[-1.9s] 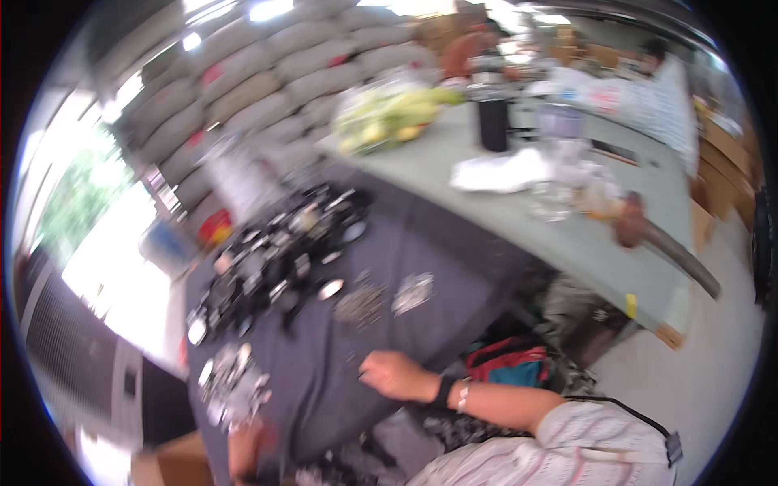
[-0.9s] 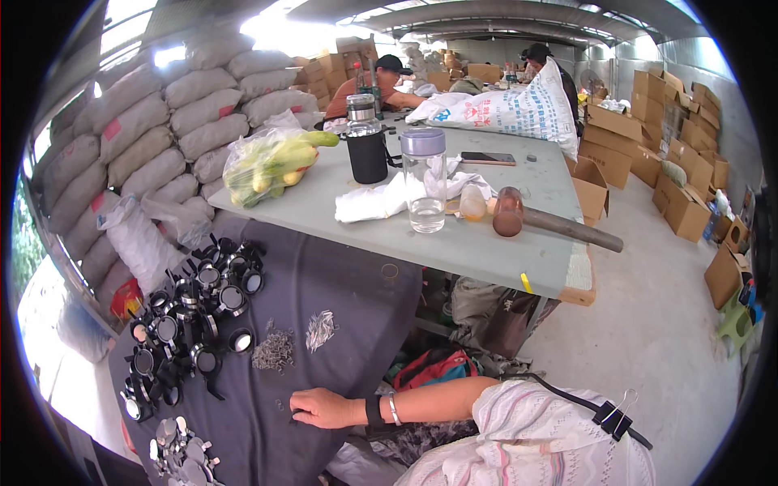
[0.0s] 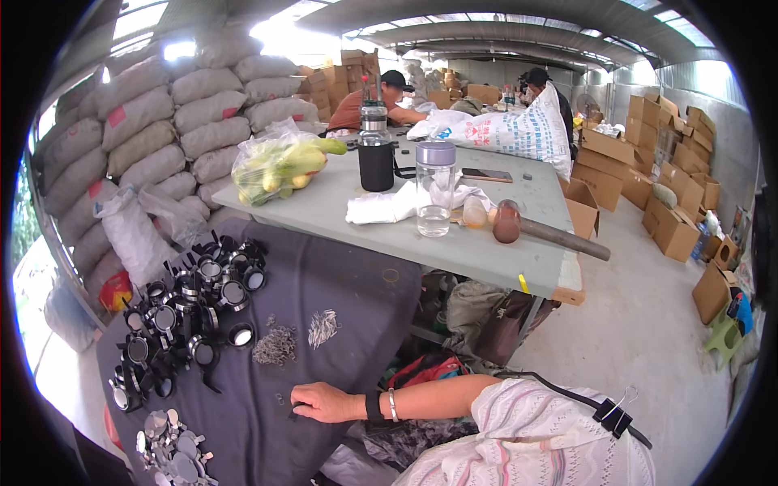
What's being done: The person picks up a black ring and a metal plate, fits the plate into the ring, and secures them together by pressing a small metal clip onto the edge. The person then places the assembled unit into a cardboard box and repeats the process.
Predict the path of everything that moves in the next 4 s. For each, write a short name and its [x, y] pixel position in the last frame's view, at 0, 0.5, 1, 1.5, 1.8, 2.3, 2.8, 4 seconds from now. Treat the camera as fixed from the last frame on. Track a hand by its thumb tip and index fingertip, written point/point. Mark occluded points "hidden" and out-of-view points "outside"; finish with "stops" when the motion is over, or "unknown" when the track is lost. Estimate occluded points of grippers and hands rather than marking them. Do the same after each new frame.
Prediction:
black ring with metal band and handle: hidden hidden hidden outside [271, 476] [249, 429] [256, 423] hidden
left hand: [266, 485]/[258, 477] outside/[257, 485] outside outside [251, 483]/outside [267, 440]/[243, 428] [270, 436]/[246, 425] [275, 432]/[265, 428]
right hand: [297, 411]/[299, 403] [291, 395]/[294, 388] [294, 402]/[298, 398] [292, 409]/[289, 405] [301, 447]/[307, 458] [284, 449]/[287, 447] [283, 395]/[284, 395] [203, 428]/[205, 426]

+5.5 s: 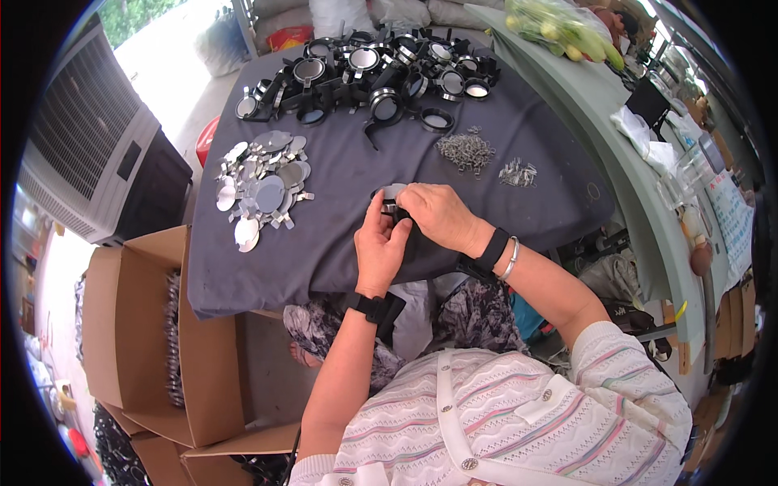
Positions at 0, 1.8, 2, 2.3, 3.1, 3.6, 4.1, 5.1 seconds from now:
steel bowl of small metal pins: hidden hidden hidden hidden hidden hidden [561, 189] [517, 183]
round metal plate with tab: hidden hidden hidden hidden hidden [526, 162] [526, 162] [482, 147]
left hand: [404, 223]/[382, 192] [374, 212]/[374, 202] [375, 207]/[377, 199] [373, 204]/[375, 196] [371, 212]/[375, 202] [379, 211]/[384, 203] stops
right hand: [409, 210]/[413, 204] [495, 148]/[511, 122] unknown

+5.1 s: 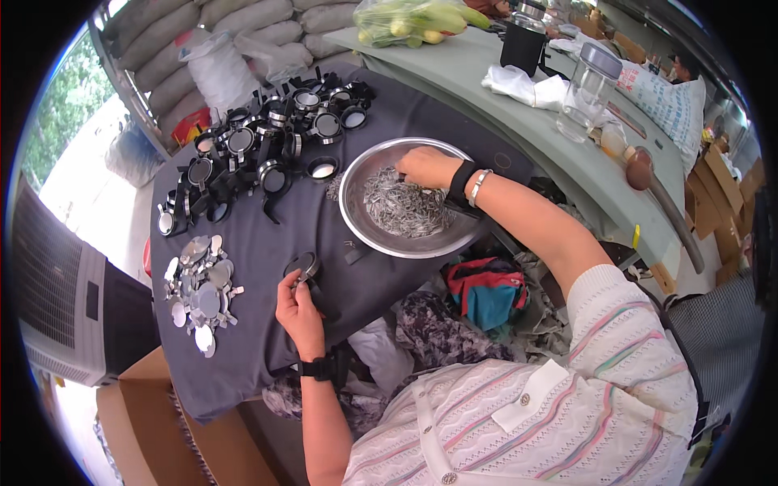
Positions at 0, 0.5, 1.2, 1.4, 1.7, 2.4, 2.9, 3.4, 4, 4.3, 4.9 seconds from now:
steel bowl of small metal pins: [410, 198] [410, 198] [410, 198] [410, 198] [415, 198] [409, 138] stops
round metal plate with tab: [357, 185] [328, 192] hidden hidden hidden hidden hidden hidden hidden hidden hidden
small bunch of metal clips: hidden hidden hidden hidden hidden hidden hidden hidden [409, 132] [360, 132] [324, 214]
right hand: [413, 175]/[407, 172] [334, 179]/[333, 184] [423, 182]/[429, 177] [494, 215]/[494, 236] [457, 221]/[445, 227] [452, 158]/[442, 157] [455, 136]/[460, 138] [421, 163]/[401, 144] [411, 139]/[406, 130] [367, 136]/[362, 128] [329, 208]/[315, 205]

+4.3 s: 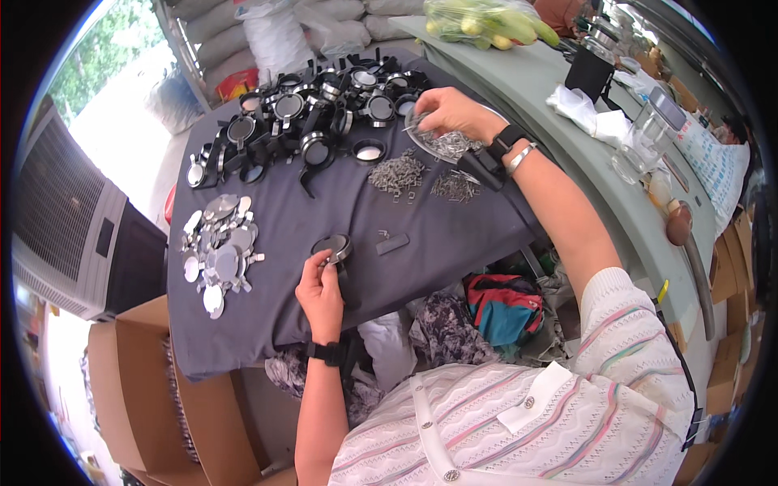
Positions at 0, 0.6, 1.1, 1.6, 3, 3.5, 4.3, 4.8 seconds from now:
small bunch of metal clips: [416, 122] [362, 197] hidden hidden hidden [361, 198] stops
right hand: [423, 128]/[419, 118] [368, 192]/[355, 186] [348, 223]/[342, 221] [342, 219]/[338, 218] [337, 223]/[331, 219] [359, 245]/[355, 244] [342, 249]/[343, 252] [342, 251]/[343, 255]

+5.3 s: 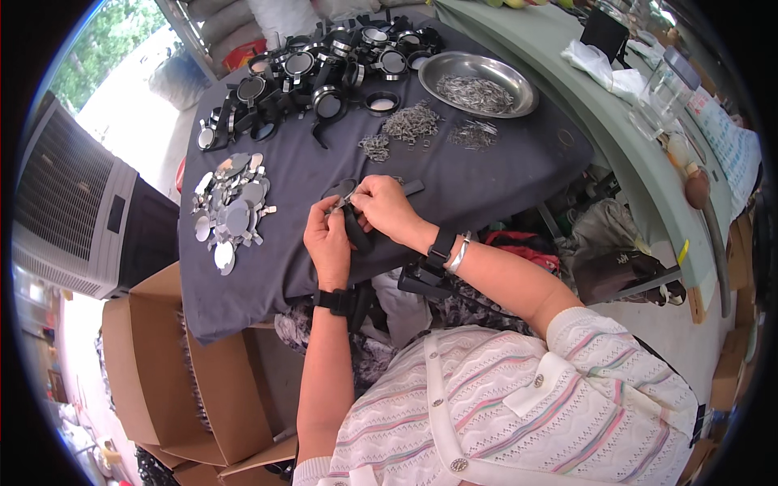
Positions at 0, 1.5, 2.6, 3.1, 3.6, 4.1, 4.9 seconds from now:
left hand: [336, 208]/[340, 199] [333, 208]/[334, 200] [333, 207]/[337, 198] [336, 209]/[337, 198] [338, 208]/[337, 199] [338, 205]/[336, 199] [322, 210]/[320, 204]
right hand: [354, 195]/[355, 204] [348, 197]/[348, 201] [368, 187]/[369, 188] [345, 202]/[345, 199] [353, 188]/[354, 186] [349, 197]/[350, 201] [368, 198]/[370, 185]

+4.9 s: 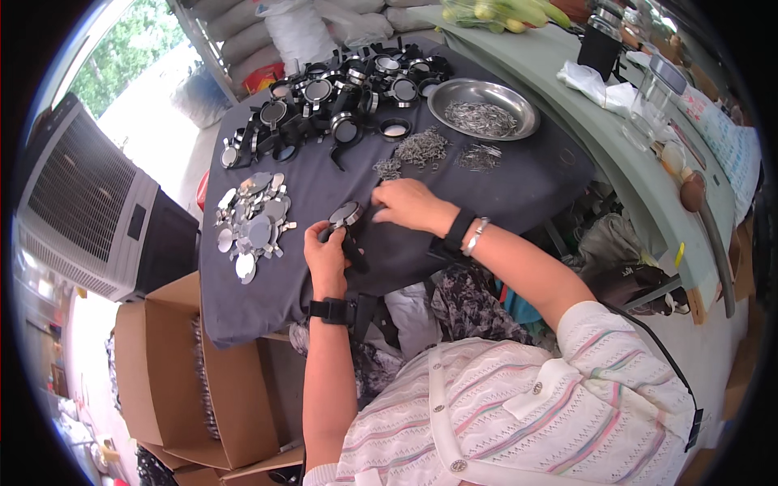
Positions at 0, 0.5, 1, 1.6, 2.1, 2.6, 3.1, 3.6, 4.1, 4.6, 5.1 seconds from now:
black ring with metal band and handle: [346, 216] [352, 222] [352, 231] [351, 235] [341, 197] hidden hidden hidden hidden hidden hidden
round metal plate with tab: [344, 211] [349, 216] [349, 226] [344, 207] [340, 192] hidden hidden hidden hidden hidden hidden
round metal plate with tab: [259, 231] [259, 231] [259, 231] [259, 231] [259, 231] [259, 231] [264, 226] [261, 235] [327, 232] [360, 228] [372, 214]
left hand: [339, 227]/[337, 222] [336, 232]/[336, 232] [345, 235]/[344, 234] [352, 244]/[343, 242] [326, 200]/[327, 204] [329, 206]/[322, 198] [263, 237]/[257, 228] [263, 250]/[251, 247] [322, 235]/[328, 231] [224, 426]/[228, 424] [344, 467]/[337, 465]
right hand: [382, 217]/[384, 206] [404, 214]/[398, 204] [362, 233]/[359, 224] [350, 233]/[349, 221] [409, 212]/[415, 208] [415, 215]/[414, 206] [420, 208]/[421, 192] [420, 208]/[421, 198] [359, 239]/[351, 236] [384, 219]/[383, 218] [399, 209]/[396, 208]

